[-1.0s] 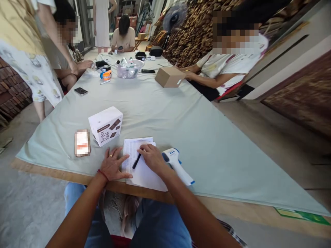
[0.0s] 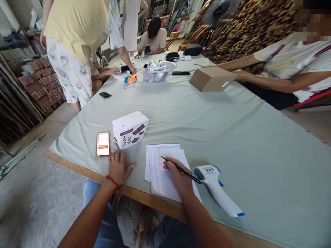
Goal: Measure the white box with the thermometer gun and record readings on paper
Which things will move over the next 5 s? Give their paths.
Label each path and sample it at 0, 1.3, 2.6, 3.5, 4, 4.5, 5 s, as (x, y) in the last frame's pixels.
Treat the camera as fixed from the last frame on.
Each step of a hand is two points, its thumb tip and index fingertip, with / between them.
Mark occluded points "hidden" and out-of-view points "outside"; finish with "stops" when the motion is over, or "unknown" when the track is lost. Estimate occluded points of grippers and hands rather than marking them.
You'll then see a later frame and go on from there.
black pen: (181, 169) (193, 168) (191, 168) (185, 166) (184, 165) (184, 163) (186, 162)
left hand: (133, 165)/(126, 152) (151, 160)/(152, 153) (155, 166)/(153, 153) stops
right hand: (168, 161)/(165, 158) (171, 161)/(170, 158) (170, 166)/(170, 167) stops

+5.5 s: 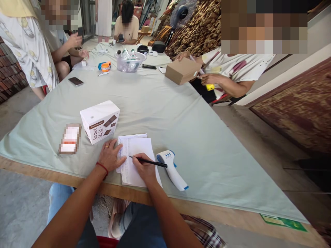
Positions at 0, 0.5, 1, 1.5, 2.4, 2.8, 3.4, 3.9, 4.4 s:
black pen: (148, 161) (149, 161) (134, 156) stops
white Super Meal box: (100, 122) (100, 122) (99, 122) (102, 126) (110, 135) (109, 137) (109, 136) (109, 137) (100, 130)
white and blue thermometer gun: (171, 169) (171, 169) (171, 169) (167, 162) (122, 142) (121, 143) (120, 144) (120, 145) (153, 173)
left hand: (125, 158)/(122, 146) (124, 157)/(122, 147) (103, 144)/(95, 139) unknown
right hand: (134, 158)/(133, 160) (134, 157)/(134, 158) (140, 154)/(132, 143) (161, 163)/(168, 159) (114, 143)/(115, 151) (113, 144)/(115, 153) (113, 144)/(115, 153) (113, 145)/(115, 156) (140, 165)/(137, 168)

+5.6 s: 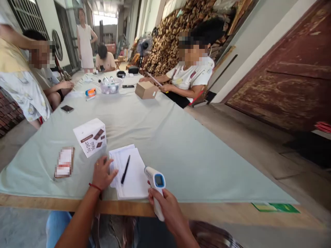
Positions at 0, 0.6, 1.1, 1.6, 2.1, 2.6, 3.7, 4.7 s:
black pen: (126, 169) (126, 169) (126, 169) (126, 169) (126, 169) (126, 169) (126, 170) (139, 170)
white and blue thermometer gun: (157, 187) (160, 187) (163, 185) (154, 184) (143, 186) (151, 169) (164, 167) (164, 167)
left hand: (115, 169)/(113, 160) (115, 172)/(112, 161) (115, 169)/(112, 159) (116, 169)/(112, 159) (116, 170)/(113, 159) (113, 169)/(114, 159) (116, 171)/(117, 166) (119, 174)/(118, 166)
right hand: (149, 186)/(146, 189) (154, 184)/(149, 187) (154, 184)/(151, 183) (147, 184)/(148, 188) (135, 188)/(131, 181) (150, 175)/(153, 166) (134, 163)/(133, 166) (126, 168)/(127, 170)

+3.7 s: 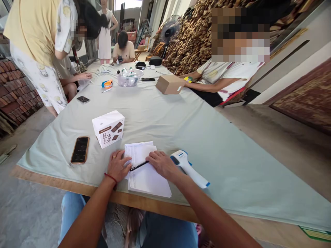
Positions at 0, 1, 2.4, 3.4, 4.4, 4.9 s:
black pen: (141, 165) (157, 166) stops
right hand: (151, 159)/(148, 162) (143, 163)/(143, 164) stops

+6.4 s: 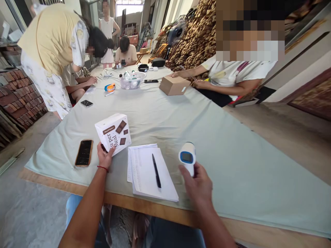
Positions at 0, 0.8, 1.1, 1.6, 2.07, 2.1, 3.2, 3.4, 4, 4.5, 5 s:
black pen: (156, 171) (156, 171) (156, 171) (156, 171) (156, 171) (156, 171) (156, 171) (156, 171) (156, 171) (156, 171) (156, 160)
white Super Meal box: (115, 133) (123, 143) (122, 143) (122, 143) (122, 143) (122, 143) (112, 134) (110, 133) (111, 133) (113, 136) (113, 136)
white and blue thermometer gun: (188, 162) (131, 147) (131, 147) (130, 146) (130, 147) (130, 147) (184, 182) (198, 188) (204, 190) (197, 168) (202, 177)
right hand: (178, 164)/(183, 162) (127, 148)/(129, 158) (126, 147)/(129, 157) (125, 147)/(128, 157) (125, 148)/(127, 157) (125, 148)/(127, 157) (173, 180)/(169, 184) (186, 186)/(180, 186) (191, 189)/(186, 189) (195, 174)/(203, 170) (156, 164)/(154, 156)

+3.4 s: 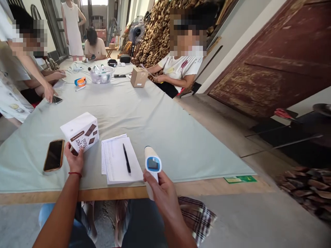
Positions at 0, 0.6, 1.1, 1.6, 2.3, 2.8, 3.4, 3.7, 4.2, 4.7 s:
black pen: (127, 158) (127, 158) (127, 158) (126, 152) (138, 161) (133, 161) (129, 160) stops
white and blue thermometer gun: (152, 169) (157, 170) (156, 152) (159, 158) stops
left hand: (84, 147)/(70, 141) (83, 147)/(71, 142) (98, 157)/(98, 152) (106, 162)/(108, 152) (110, 164)/(107, 153) stops
right hand: (146, 170)/(143, 171) (150, 171)/(148, 172) (155, 157)/(160, 153) (127, 155)/(125, 148) (127, 155)/(125, 152) (120, 159)/(120, 159) (117, 160)/(118, 162) stops

